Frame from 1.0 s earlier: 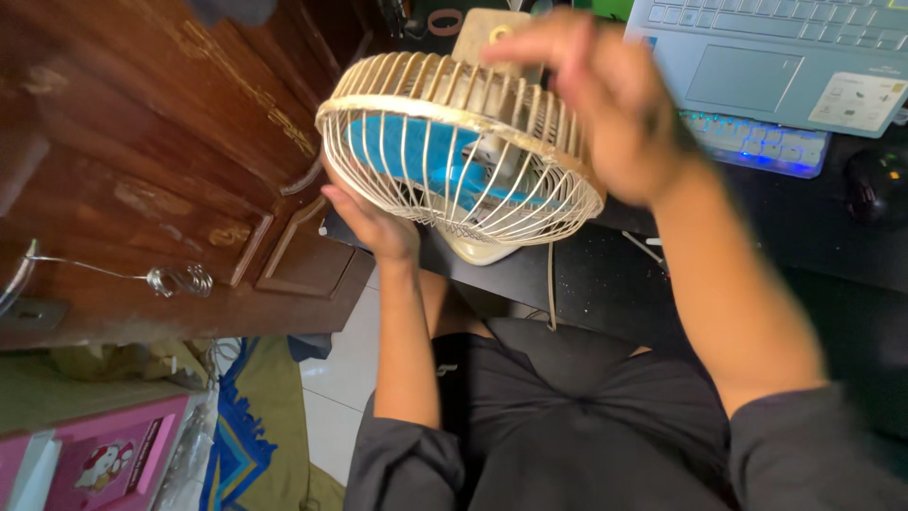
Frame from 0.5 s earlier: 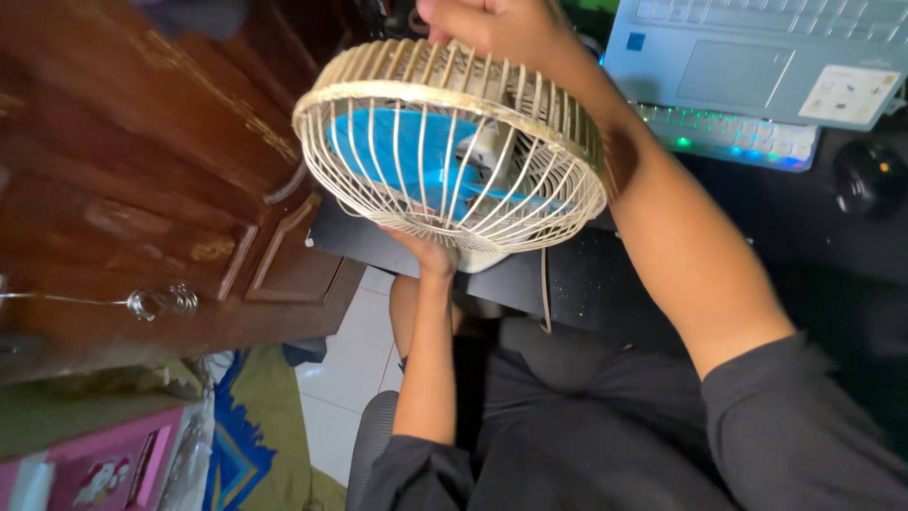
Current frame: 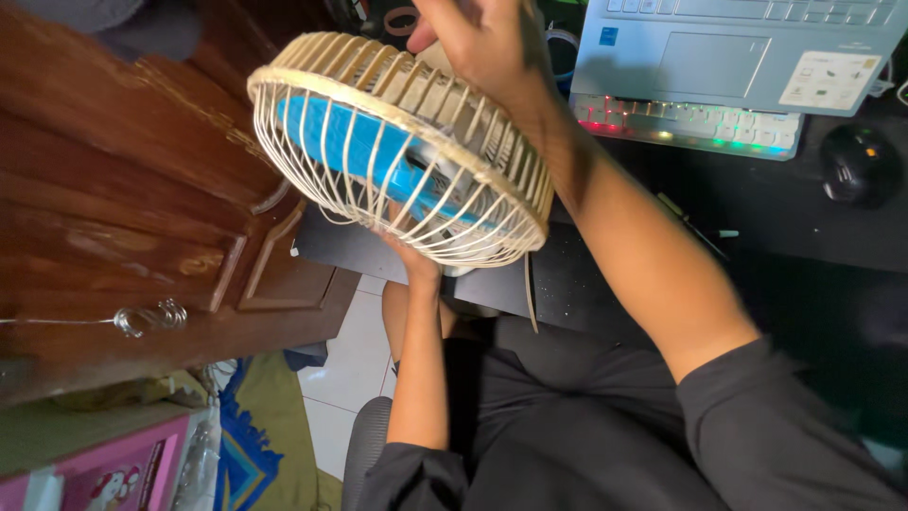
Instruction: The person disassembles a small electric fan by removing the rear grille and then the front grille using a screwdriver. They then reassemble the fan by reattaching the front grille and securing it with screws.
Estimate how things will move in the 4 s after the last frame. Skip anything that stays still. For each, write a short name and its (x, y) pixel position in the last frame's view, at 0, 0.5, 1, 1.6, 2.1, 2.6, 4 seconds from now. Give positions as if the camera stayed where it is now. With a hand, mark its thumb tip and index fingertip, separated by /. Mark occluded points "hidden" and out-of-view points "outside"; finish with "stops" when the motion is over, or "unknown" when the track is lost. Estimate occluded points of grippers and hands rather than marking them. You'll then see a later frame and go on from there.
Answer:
cream desk fan with blue blades: (404, 149) (418, 144) (393, 158) (368, 161) (439, 153) (414, 155) (446, 132)
left hand: (393, 223)/(388, 184) (457, 220)/(449, 208) (469, 231)/(462, 215) (463, 233)/(455, 211) (459, 229)/(442, 203) (461, 225)/(454, 204) (404, 217)/(426, 171)
right hand: outside/(420, 1) (450, 68)/(416, 33) (469, 67)/(481, 25) (475, 114)/(476, 58) (534, 99)/(533, 51) (493, 99)/(482, 59) (491, 77)/(486, 49)

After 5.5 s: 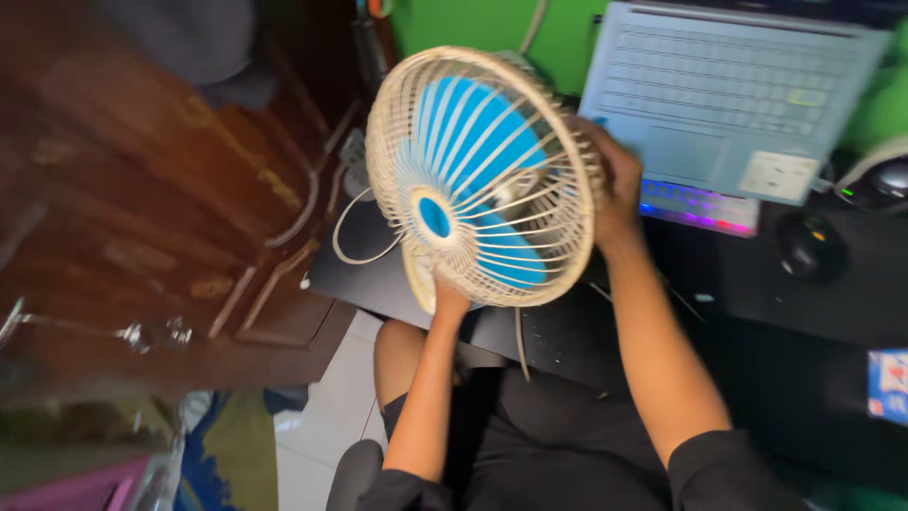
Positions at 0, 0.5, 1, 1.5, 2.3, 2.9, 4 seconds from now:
cream desk fan with blue blades: (480, 185) (488, 171) (491, 217) stops
left hand: (475, 259)/(469, 238) (481, 276)/(468, 252) (464, 359)/(493, 320) (447, 440)/(496, 397) outside outside outside
right hand: (579, 150)/(567, 129) (560, 265)/(551, 254) (686, 340)/(602, 306) (775, 461)/(685, 408) outside outside outside

